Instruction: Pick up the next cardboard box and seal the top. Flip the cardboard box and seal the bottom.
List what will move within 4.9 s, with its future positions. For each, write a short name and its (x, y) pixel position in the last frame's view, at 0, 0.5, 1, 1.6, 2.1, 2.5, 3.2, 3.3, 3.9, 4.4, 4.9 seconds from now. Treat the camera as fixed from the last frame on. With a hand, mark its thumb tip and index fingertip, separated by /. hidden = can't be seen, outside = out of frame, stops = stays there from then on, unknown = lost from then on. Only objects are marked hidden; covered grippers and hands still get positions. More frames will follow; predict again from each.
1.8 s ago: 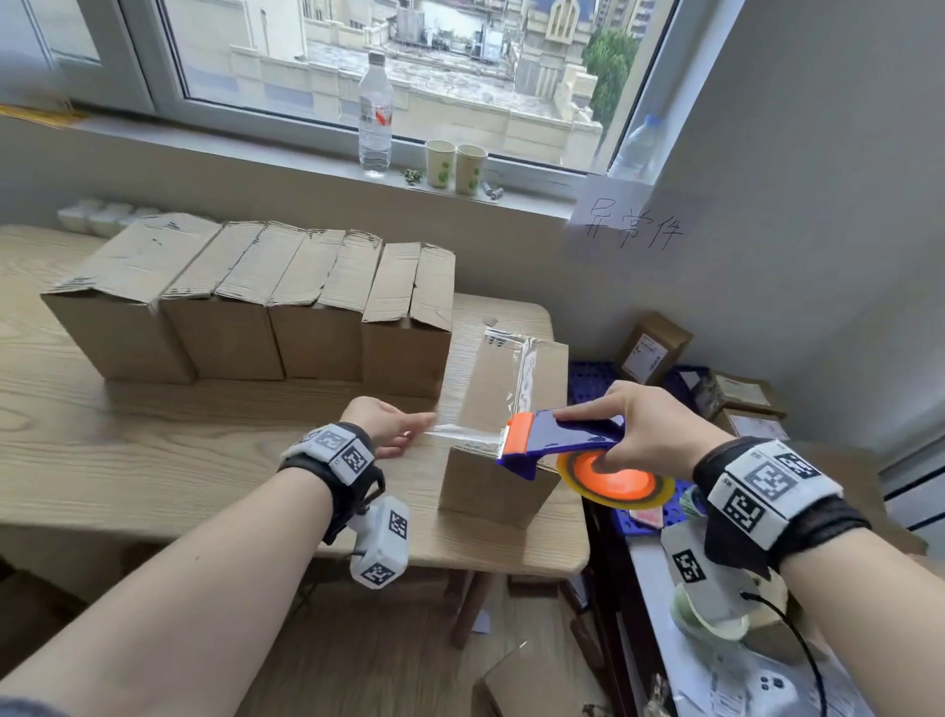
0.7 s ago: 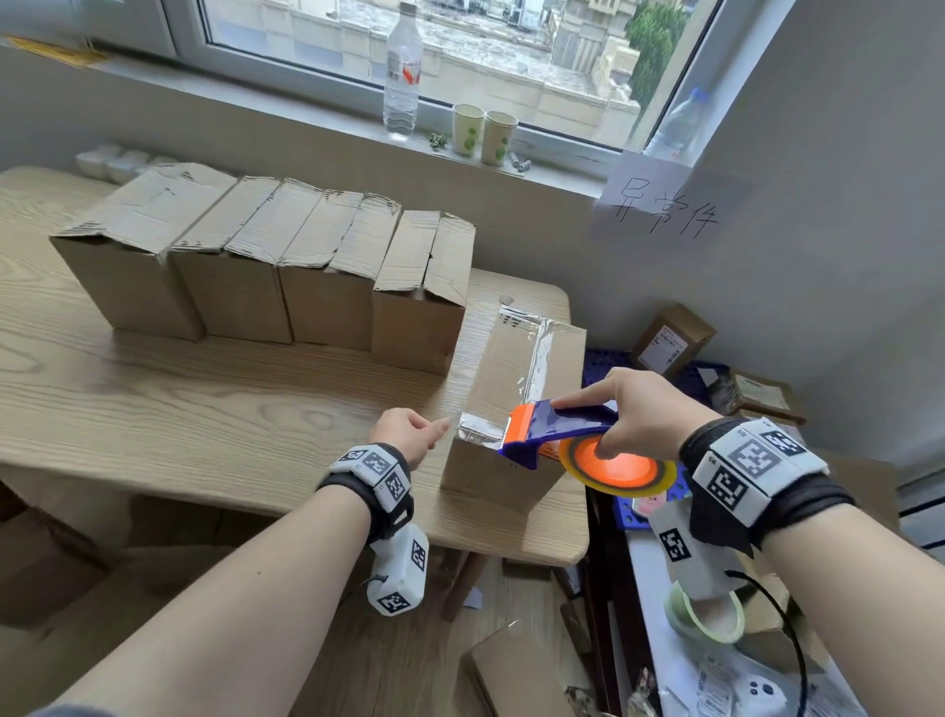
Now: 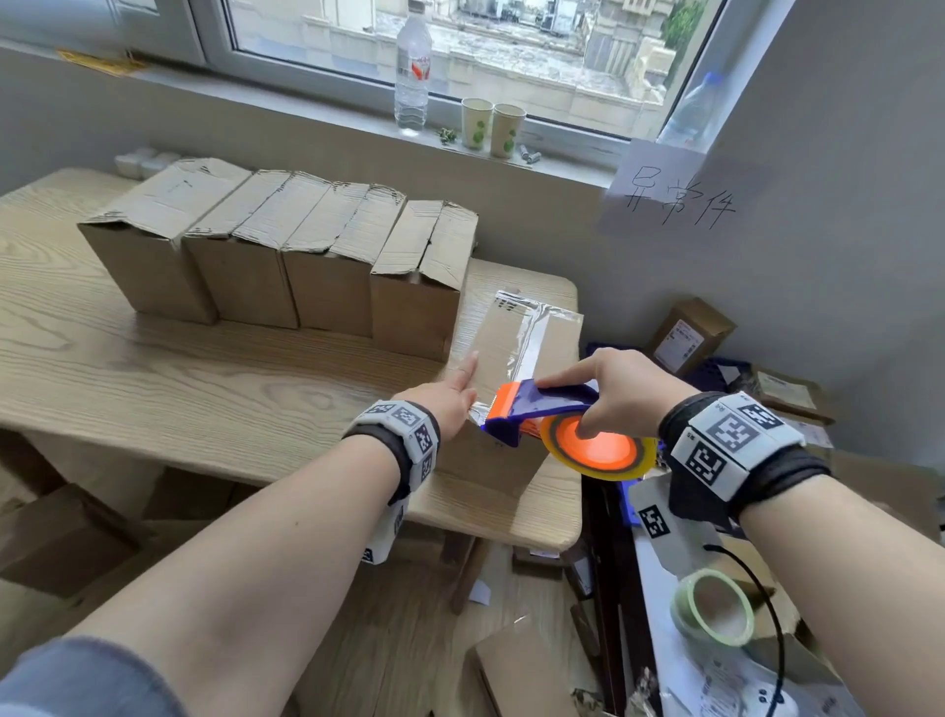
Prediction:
blue and orange tape dispenser: (576, 427) (650, 446) (649, 448) (662, 458) (657, 483) (634, 480) (636, 389) (602, 358) (366, 381) (359, 410) (370, 419)
left hand: (472, 386)/(470, 348) (471, 387)/(473, 351) (535, 407)/(534, 367) (553, 411)/(559, 374) (556, 409)/(555, 369) (568, 435)/(553, 364) (532, 329)/(519, 305) (490, 307)/(488, 289) (294, 326)/(307, 304) (316, 355)/(335, 342) (477, 382)/(485, 337)
right hand: (581, 426)/(528, 377) (667, 458)/(607, 399) (663, 454)/(601, 400) (686, 469)/(630, 406) (683, 490)/(618, 437) (650, 475)/(592, 432) (638, 385)/(646, 336) (605, 351)/(622, 309) (377, 360)/(403, 340) (371, 386)/(381, 378) (487, 385)/(518, 353)

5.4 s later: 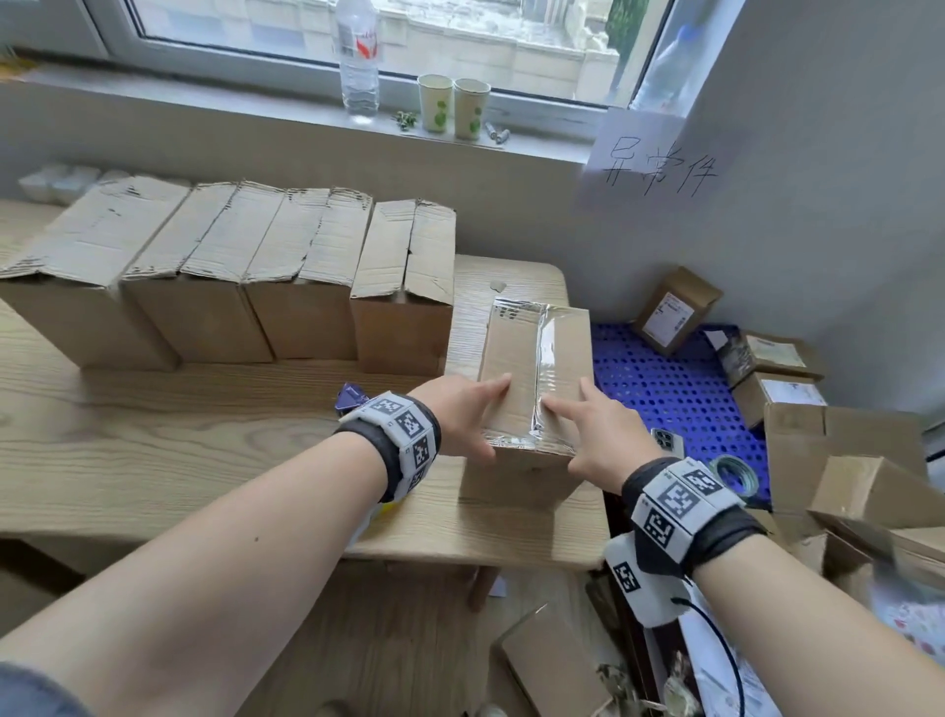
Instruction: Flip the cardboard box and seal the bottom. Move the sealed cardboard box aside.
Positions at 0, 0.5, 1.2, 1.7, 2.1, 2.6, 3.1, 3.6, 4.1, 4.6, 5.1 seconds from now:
brown cardboard box: (529, 401) (532, 400) (530, 389) (554, 315) (554, 269) (546, 256) stops
brown cardboard box: (405, 285) (405, 285) (405, 285) (405, 285) (405, 285) (412, 282) (413, 291) (401, 314) (392, 303) (428, 309) (532, 377)
left hand: (496, 455)/(509, 366) (461, 458)/(511, 366) (523, 424)/(496, 329) (520, 319)/(513, 311) (527, 278)/(519, 271) (431, 229)/(411, 207) (400, 276)/(399, 251) (351, 256)/(340, 260) (342, 290)/(315, 321) (329, 245)/(314, 267) (462, 328)/(445, 294)
right hand: (576, 453)/(540, 394) (598, 471)/(553, 396) (574, 463)/(564, 365) (603, 355)/(594, 294) (601, 298)/(587, 256) (524, 222)/(498, 201) (448, 249)/(455, 212) (442, 264)/(456, 261) (429, 244)/(458, 228) (506, 188)/(528, 216) (613, 331)/(639, 367)

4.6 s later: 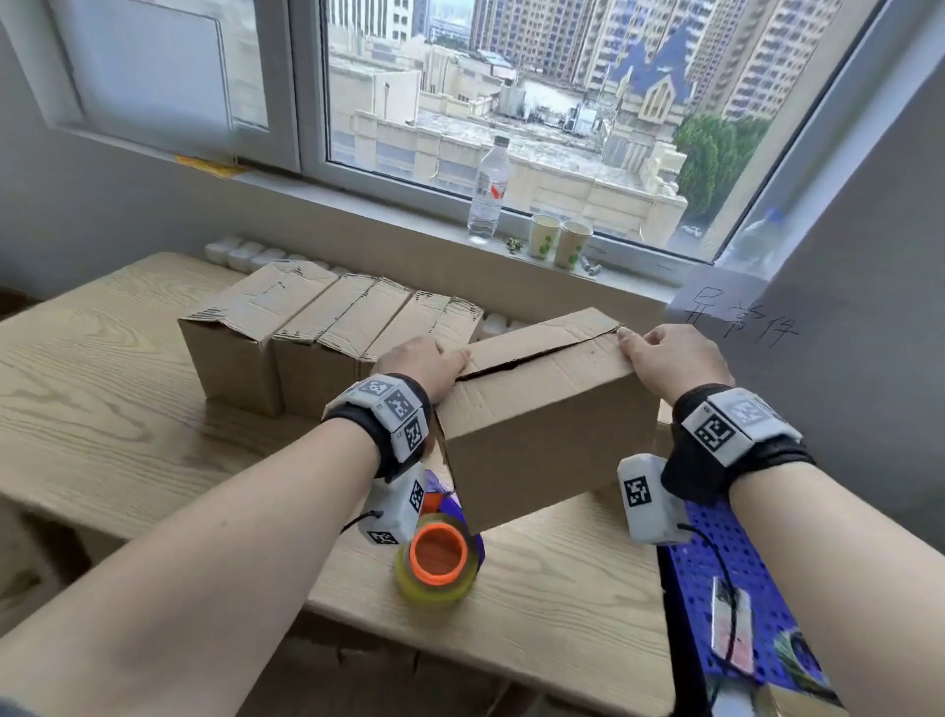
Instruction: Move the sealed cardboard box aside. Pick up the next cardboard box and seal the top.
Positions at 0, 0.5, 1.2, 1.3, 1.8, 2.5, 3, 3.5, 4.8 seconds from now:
blue and orange tape dispenser: (439, 544) (439, 544) (439, 544) (439, 544) (430, 536) (417, 440) (518, 422) (595, 413) (629, 472)
brown cardboard box: (546, 418) (617, 496) (598, 518) stops
left hand: (464, 348)/(442, 361) (556, 436)/(541, 401) (475, 415)/(466, 399) (440, 424)/(435, 412) (373, 469)/(371, 460) (336, 381)/(346, 419) (448, 375)/(449, 385) (526, 384)/(522, 395) (511, 464)/(499, 454)
right hand: (623, 329)/(634, 352) (700, 466)/(722, 506) (553, 402)/(540, 400) (492, 418)/(482, 417) (436, 526)/(440, 514) (418, 432)/(416, 413) (528, 417)/(522, 382) (607, 427)/(600, 370) (644, 468)/(587, 429)

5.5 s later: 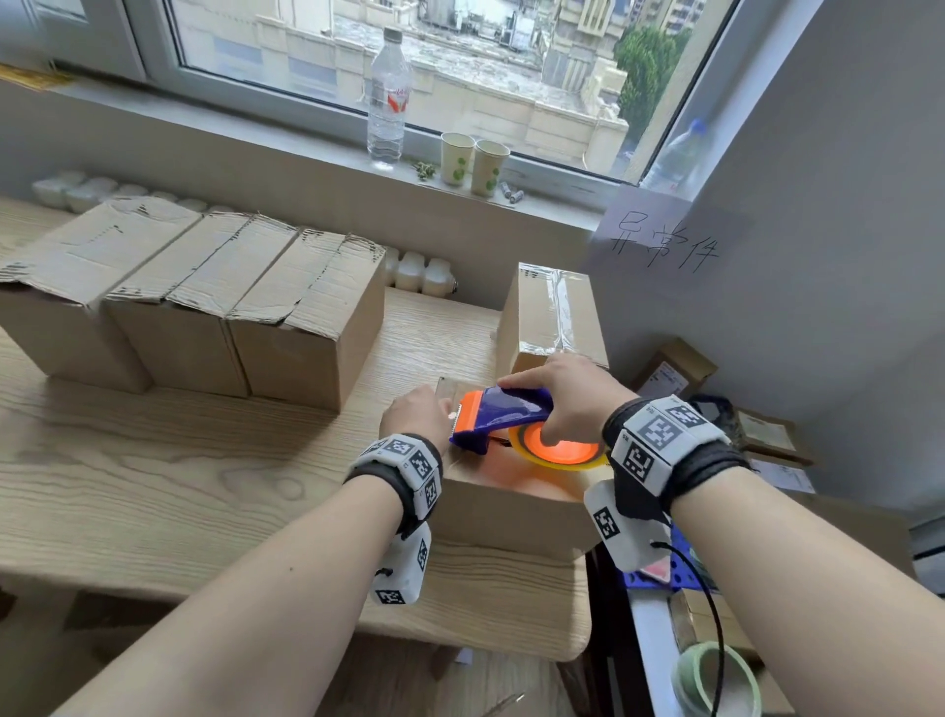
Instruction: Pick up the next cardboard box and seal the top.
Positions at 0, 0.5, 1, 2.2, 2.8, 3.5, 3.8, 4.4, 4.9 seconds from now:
blue and orange tape dispenser: (536, 429) (591, 429) (630, 447) (724, 468) (716, 466) (745, 488) (716, 478) (720, 486) (729, 504)
left hand: (441, 394)/(429, 406) (445, 384)/(417, 424) (468, 395)/(441, 354) (544, 436)/(530, 383) (609, 447)/(611, 404) (620, 449)/(609, 400) (651, 451)/(620, 399) (643, 451)/(641, 408) (635, 469)/(641, 412)
right hand: (548, 428)/(493, 378) (605, 427)/(551, 381) (638, 440)/(577, 403) (759, 477)/(700, 436) (746, 464)/(682, 415) (791, 488)/(723, 433) (740, 462)/(685, 426) (742, 481)/(683, 443) (750, 494)/(726, 467)

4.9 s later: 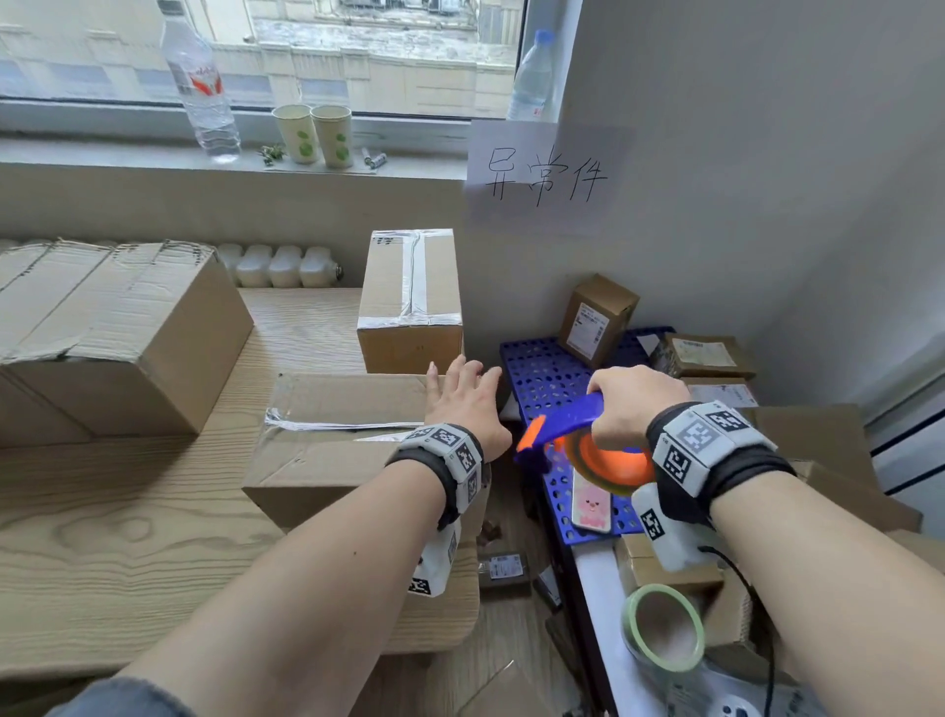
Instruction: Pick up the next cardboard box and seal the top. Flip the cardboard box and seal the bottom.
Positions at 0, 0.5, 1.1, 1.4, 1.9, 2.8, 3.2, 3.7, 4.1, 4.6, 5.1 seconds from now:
blue and orange tape dispenser: (591, 445) (525, 399) (339, 412) (258, 432) (268, 404) (227, 332) (165, 375) (234, 481) (233, 496) (245, 494) (253, 492)
brown cardboard box: (369, 457) (372, 458) (258, 465) (216, 465) (276, 453) (286, 442) stops
left hand: (494, 428)/(499, 364) (389, 427)/(352, 370) (188, 461)/(137, 454) (167, 455)/(109, 482) (219, 429)/(168, 463) (126, 320)/(111, 336) (93, 385)/(67, 389) (82, 481)/(56, 517) (108, 496)/(91, 535) (145, 508)/(123, 545) (148, 497)/(128, 530)
right hand: (606, 430)/(587, 406) (540, 398)/(558, 382) (361, 420)/(370, 418) (288, 437)/(284, 436) (286, 406)/(287, 408) (243, 336)/(239, 274) (195, 386)/(164, 307) (268, 501)/(222, 419) (261, 515)/(220, 434) (271, 516)/(228, 439) (275, 508)/(233, 435)

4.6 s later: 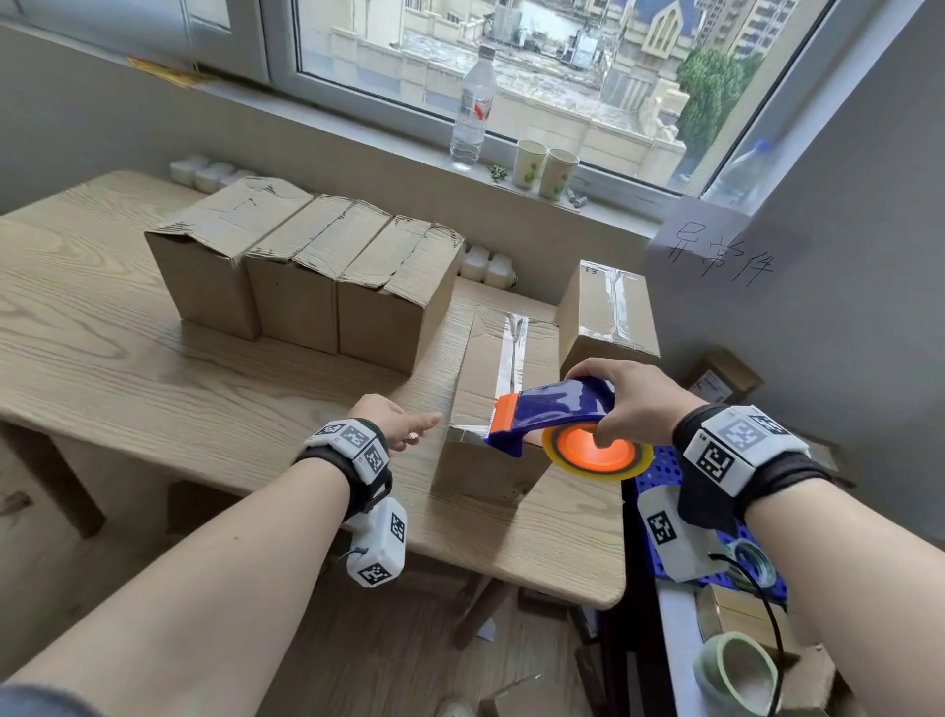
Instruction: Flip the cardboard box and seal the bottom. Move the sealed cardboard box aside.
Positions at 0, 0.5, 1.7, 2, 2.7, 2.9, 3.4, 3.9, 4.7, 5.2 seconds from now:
blue and orange tape dispenser: (573, 427) (570, 428) (649, 444) (645, 448) (645, 456) (648, 455) (676, 475) (633, 466) (660, 480) (601, 454)
left hand: (445, 416)/(421, 437) (443, 409)/(428, 428) (483, 421)/(453, 409) (483, 424)/(456, 363) (560, 426)/(561, 387) (557, 426)/(559, 386) (556, 426)/(554, 383) (567, 446)/(555, 374) (557, 452)/(553, 368) (529, 371)/(506, 337)
right hand: (596, 447)/(565, 386) (592, 443)/(556, 385) (687, 458)/(617, 401) (685, 458)/(615, 406) (688, 469)/(624, 412) (690, 468)/(627, 410) (719, 483)/(649, 433) (665, 461)/(603, 425) (670, 475)/(632, 434) (610, 449)/(629, 462)

